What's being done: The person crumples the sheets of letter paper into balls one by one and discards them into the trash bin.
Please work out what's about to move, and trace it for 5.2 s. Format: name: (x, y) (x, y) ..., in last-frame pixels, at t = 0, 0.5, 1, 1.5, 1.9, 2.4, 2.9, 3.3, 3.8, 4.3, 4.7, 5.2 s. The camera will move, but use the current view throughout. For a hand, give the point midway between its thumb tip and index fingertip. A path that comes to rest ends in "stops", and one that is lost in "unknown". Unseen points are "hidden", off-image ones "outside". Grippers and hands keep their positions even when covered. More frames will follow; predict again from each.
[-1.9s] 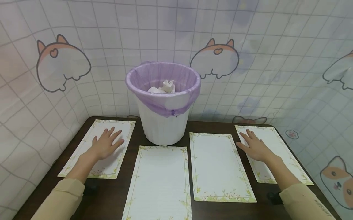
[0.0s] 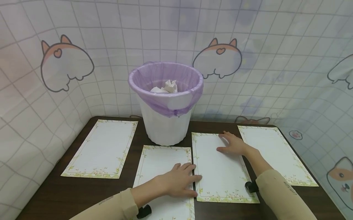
white letter paper with floral border: (221, 166) (221, 166) (221, 167) (221, 167) (220, 169) (219, 169) (215, 167) (213, 166) (212, 168) (211, 162) (209, 160) (203, 162)
left hand: (199, 182) (200, 181) (201, 183) (201, 178) (202, 172) (197, 170) (189, 161) (184, 157) (179, 154) (173, 153) (171, 157) (168, 157)
right hand: (216, 140) (217, 139) (218, 140) (218, 141) (218, 141) (218, 140) (223, 130) (227, 128) (228, 137) (231, 136) stops

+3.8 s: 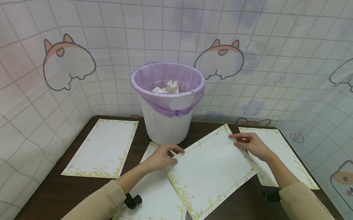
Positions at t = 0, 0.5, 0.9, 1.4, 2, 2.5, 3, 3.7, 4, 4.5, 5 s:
white letter paper with floral border: (213, 169) (212, 163) (210, 161) (204, 162) (200, 166) (199, 168) (194, 170) (192, 169) stops
left hand: (180, 155) (174, 154) (172, 157) (169, 158) (167, 157) (169, 157) (172, 159) (173, 160) (174, 160) (174, 156) (173, 156)
right hand: (229, 138) (232, 138) (234, 140) (233, 140) (228, 144) (220, 150) (209, 151) (201, 154) (200, 153) (197, 154) (201, 152)

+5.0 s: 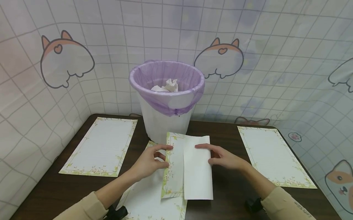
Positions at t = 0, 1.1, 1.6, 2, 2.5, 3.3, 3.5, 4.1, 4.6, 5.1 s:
white letter paper with floral border: (190, 166) (192, 162) (192, 166) (190, 166) (187, 163) (186, 162) (186, 162) (185, 160) (186, 158) (186, 154)
left hand: (171, 155) (178, 150) (183, 151) (183, 150) (180, 148) (177, 147) (177, 147) (180, 149) stops
right hand: (199, 151) (198, 149) (195, 150) (194, 149) (192, 147) (195, 157) (195, 157) (189, 161) (192, 164) (192, 157)

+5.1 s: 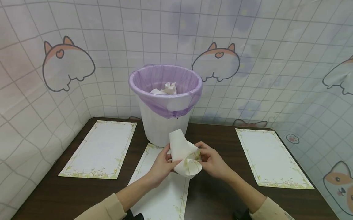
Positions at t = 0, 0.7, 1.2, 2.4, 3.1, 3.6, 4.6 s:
white letter paper with floral border: (185, 156) (186, 151) (185, 148) (182, 151) (184, 153) (184, 153) (184, 150)
right hand: (191, 158) (193, 154) (190, 152) (188, 154) (188, 159) (190, 157) (188, 148)

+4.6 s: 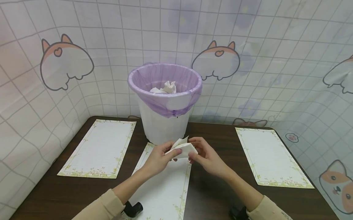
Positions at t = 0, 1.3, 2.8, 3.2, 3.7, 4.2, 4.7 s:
left hand: (181, 149) (182, 154) (178, 153) (177, 149) (175, 145) (170, 144) (172, 144)

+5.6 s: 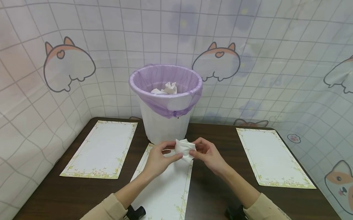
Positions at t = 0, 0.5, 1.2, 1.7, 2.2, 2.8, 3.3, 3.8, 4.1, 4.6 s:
white letter paper with floral border: (185, 150) (184, 150) (184, 150) (181, 149) (180, 145) (181, 145) (179, 142) (176, 138) (178, 136) (180, 137)
left hand: (180, 148) (181, 149) (180, 148) (179, 145) (177, 142) (178, 142) (176, 140) (172, 137) (175, 138) (177, 139)
right hand: (189, 148) (188, 150) (187, 147) (184, 146) (182, 151) (187, 146) (188, 142) (183, 143) (184, 140) (186, 137)

